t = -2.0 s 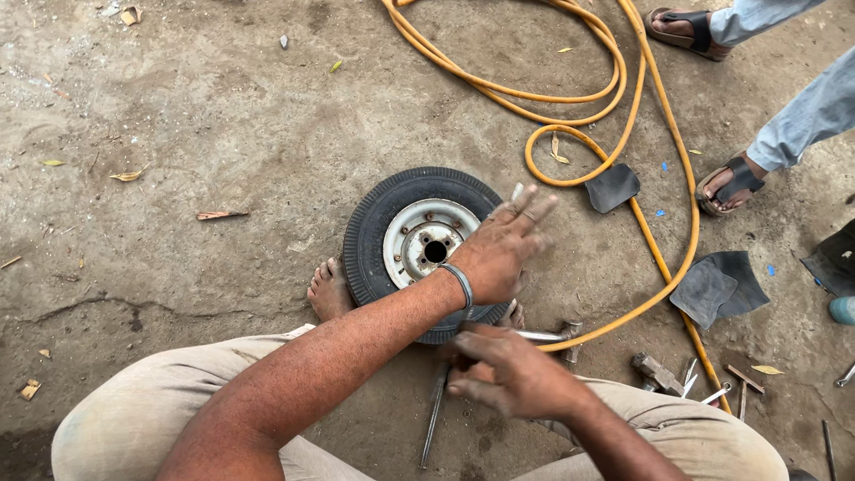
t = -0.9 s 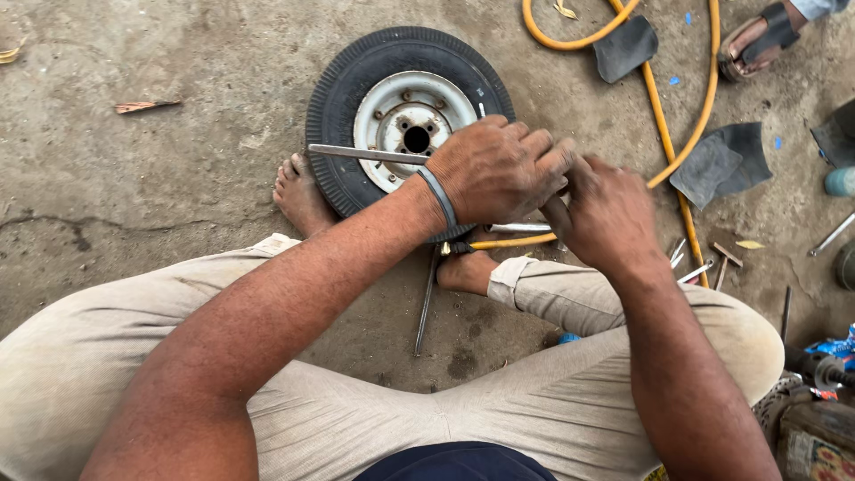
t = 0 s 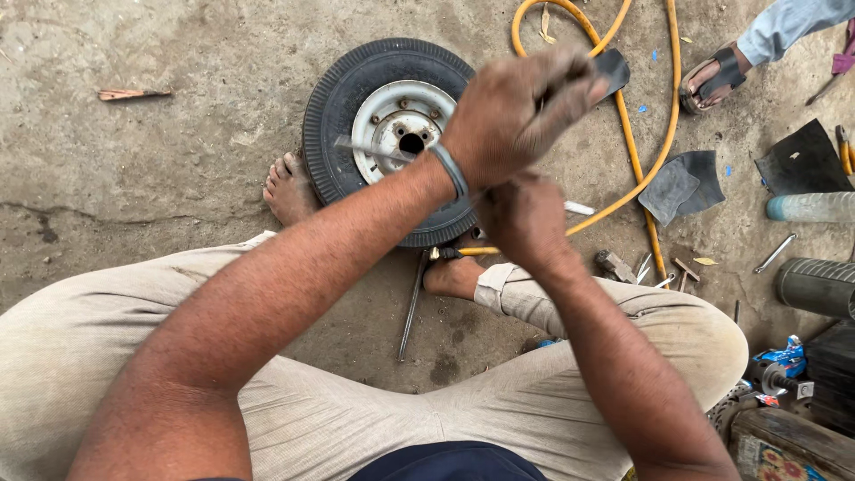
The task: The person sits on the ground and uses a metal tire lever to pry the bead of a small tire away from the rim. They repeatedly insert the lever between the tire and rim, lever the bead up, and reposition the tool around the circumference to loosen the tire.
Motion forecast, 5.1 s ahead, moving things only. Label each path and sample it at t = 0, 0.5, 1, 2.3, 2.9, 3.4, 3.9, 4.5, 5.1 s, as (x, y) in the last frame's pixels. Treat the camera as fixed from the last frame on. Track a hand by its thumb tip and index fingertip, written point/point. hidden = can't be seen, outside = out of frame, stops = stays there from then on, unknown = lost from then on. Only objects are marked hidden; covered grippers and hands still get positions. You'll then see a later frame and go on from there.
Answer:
metal T-handle socket wrench: (481, 180) (495, 22) (479, 10) (457, 9) (467, 19) outside outside (452, 1) outside
left hand: (594, 88)/(579, 80) outside outside (496, 2)/(475, 3) (481, 23)/(505, 7) outside outside (470, 23)/outside outside
right hand: (475, 184)/(487, 183) (484, 37)/(503, 38) (467, 16)/(483, 19) (604, 159)/(602, 124) (601, 146)/(603, 113) (500, 123)/(521, 91) (480, 129)/(490, 99) (549, 30)/outside (511, 123)/(546, 115)

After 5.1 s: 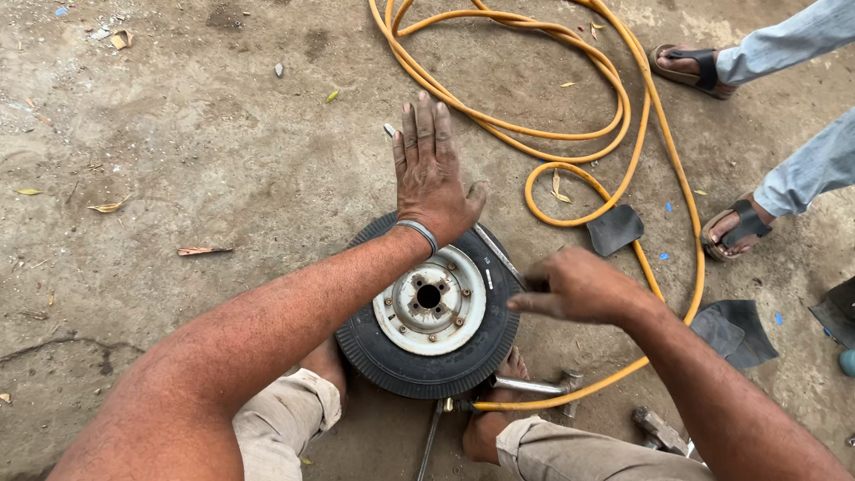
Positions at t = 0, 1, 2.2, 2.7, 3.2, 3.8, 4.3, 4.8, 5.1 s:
metal T-handle socket wrench: (452, 207) (452, 201) (458, 210) (457, 212) (449, 208) (448, 187) (462, 219) (461, 232) (449, 215)
left hand: (482, 187)/(444, 106) (490, 190)/(497, 181) (499, 190)/(497, 173) (487, 205)/(500, 186) (504, 191)/(511, 158) (474, 188)/(489, 147) (525, 213)/(528, 177) (494, 241)/(517, 237) (518, 212)/(512, 189)
right hand: (503, 315)/(539, 305) (474, 310)/(498, 300) (526, 297)/(553, 283) (488, 288)/(494, 263) (477, 333)/(504, 308) (531, 231)/(544, 208) (500, 358)/(524, 333) (531, 249)/(550, 231) (498, 324)/(527, 310)

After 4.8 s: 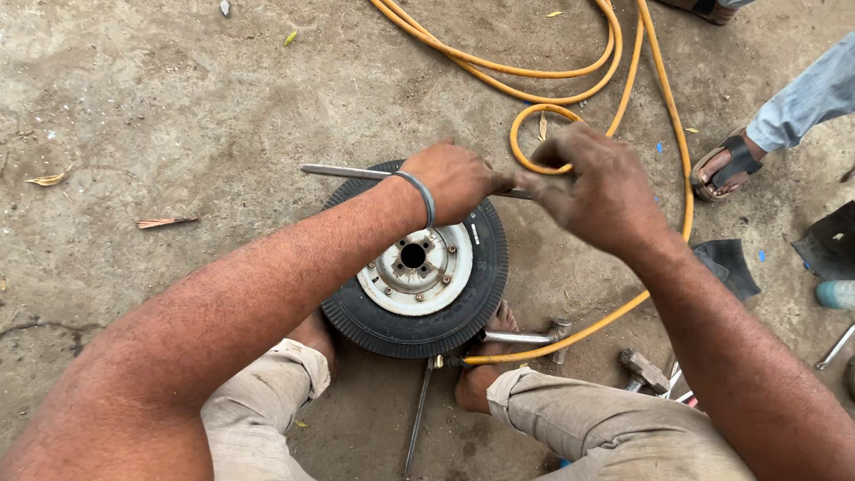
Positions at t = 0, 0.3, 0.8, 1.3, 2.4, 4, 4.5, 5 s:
metal T-handle socket wrench: (441, 183) (427, 164) (429, 146) (430, 148) (439, 167) (496, 211) (519, 226) (459, 214)
left hand: (478, 191)/(502, 186) (503, 157)/(496, 131) (445, 139)/(489, 136) (504, 190)/(491, 159) (467, 165)/(452, 103) unknown
right hand: (518, 198)/(538, 176) (485, 279)/(515, 263) (454, 255)/(461, 232) (530, 201)/(549, 160) (508, 185)/(519, 181) (476, 226)/(490, 215) (503, 244)/(502, 231) (509, 272)/(530, 248)

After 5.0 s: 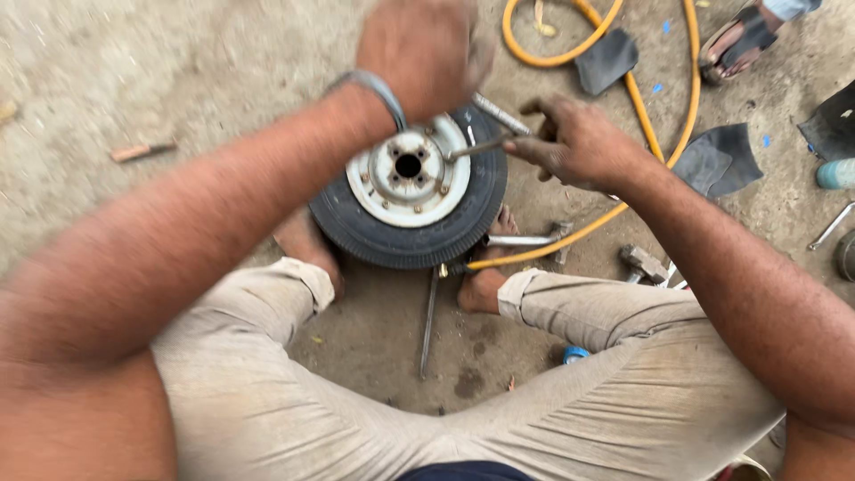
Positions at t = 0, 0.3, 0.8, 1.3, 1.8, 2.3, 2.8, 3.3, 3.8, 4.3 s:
metal T-handle socket wrench: (454, 87) (496, 67) (484, 84) (519, 87) (535, 102) (527, 125) (509, 88) (491, 109) (512, 109) (507, 108)
left hand: (493, 56)/(458, 54) (499, 101)/(449, 73) (487, 92)/(506, 84) (539, 91)/(522, 56) (550, 102)/(491, 70) (537, 116)/(540, 112) (536, 129)/(565, 103) (509, 96)/(504, 77) (529, 100)/(542, 92) (562, 66)/(552, 32)
right hand: (511, 148)/(531, 124) (540, 207)/(567, 173) (580, 150)/(591, 90) (618, 200)/(623, 150) (573, 221)/(595, 189) (608, 150)/(624, 99) (550, 214)/(564, 192) (568, 200)/(570, 153) (612, 142)/(651, 64) (545, 215)/(582, 197)

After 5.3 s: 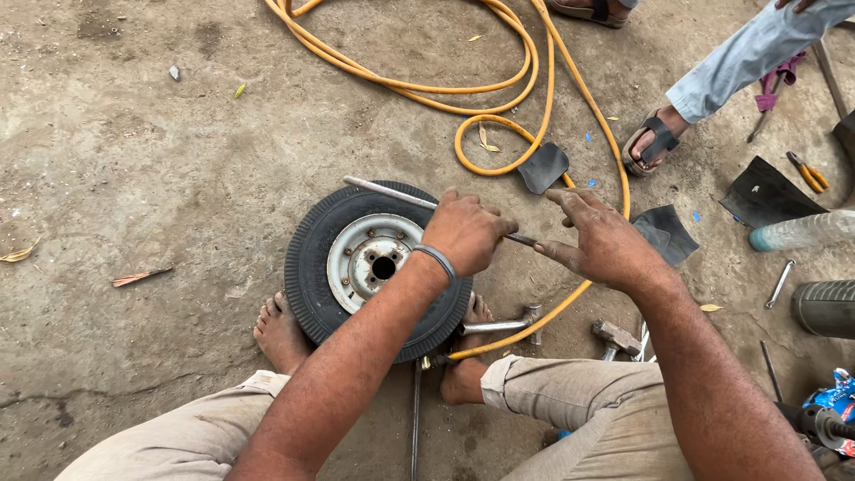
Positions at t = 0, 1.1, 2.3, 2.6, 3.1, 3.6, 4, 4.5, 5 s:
metal T-handle socket wrench: (454, 214) (453, 212) (465, 239) (460, 228) (464, 218) (454, 201) (455, 216) (458, 212) (448, 224)
left hand: (497, 236)/(510, 225) (472, 215)/(470, 204) (495, 214)/(489, 174) (503, 235)/(517, 221) (480, 182)/(459, 141) (489, 201)/(502, 178) (495, 196)/(497, 186) (486, 196)/(489, 157) (467, 220)/(488, 160)
right hand: (539, 251)/(552, 196) (537, 250)/(553, 202) (518, 262)/(523, 231) (534, 246)/(547, 200) (473, 346)/(465, 308) (538, 233)/(560, 172) (515, 293)/(548, 277) (511, 311)/(543, 296) (496, 284)/(507, 260)

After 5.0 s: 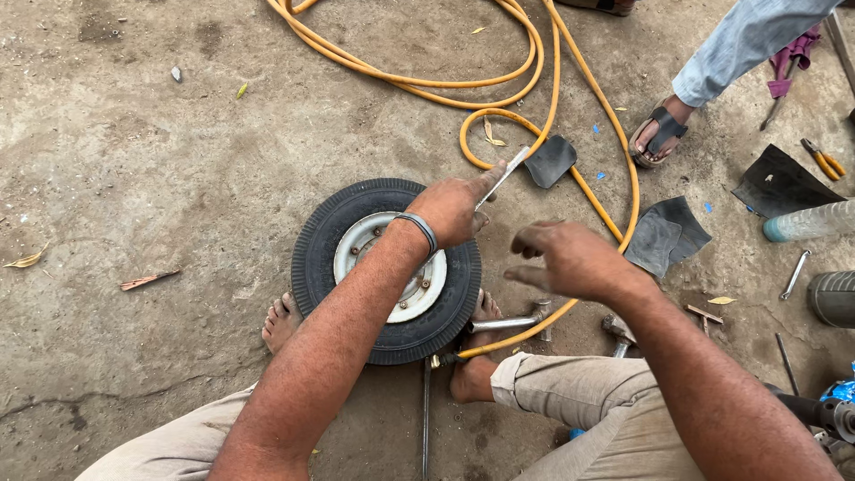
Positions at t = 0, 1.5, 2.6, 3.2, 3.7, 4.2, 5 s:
metal T-handle socket wrench: (457, 220) (461, 197) (469, 228) (480, 238) (470, 233) (463, 220) (451, 235)
left hand: (477, 215)/(496, 154) (481, 175)/(496, 138) (484, 171)/(433, 108) (491, 178)/(479, 137) (466, 170)/(468, 163) (503, 215)/(481, 192) (494, 228)/(466, 209)
right hand: (508, 280)/(518, 255) (528, 260)/(531, 226) (484, 356)/(510, 335) (506, 245)/(525, 171) (450, 235)/(442, 215) (470, 227)/(469, 214) (451, 240)/(463, 232)

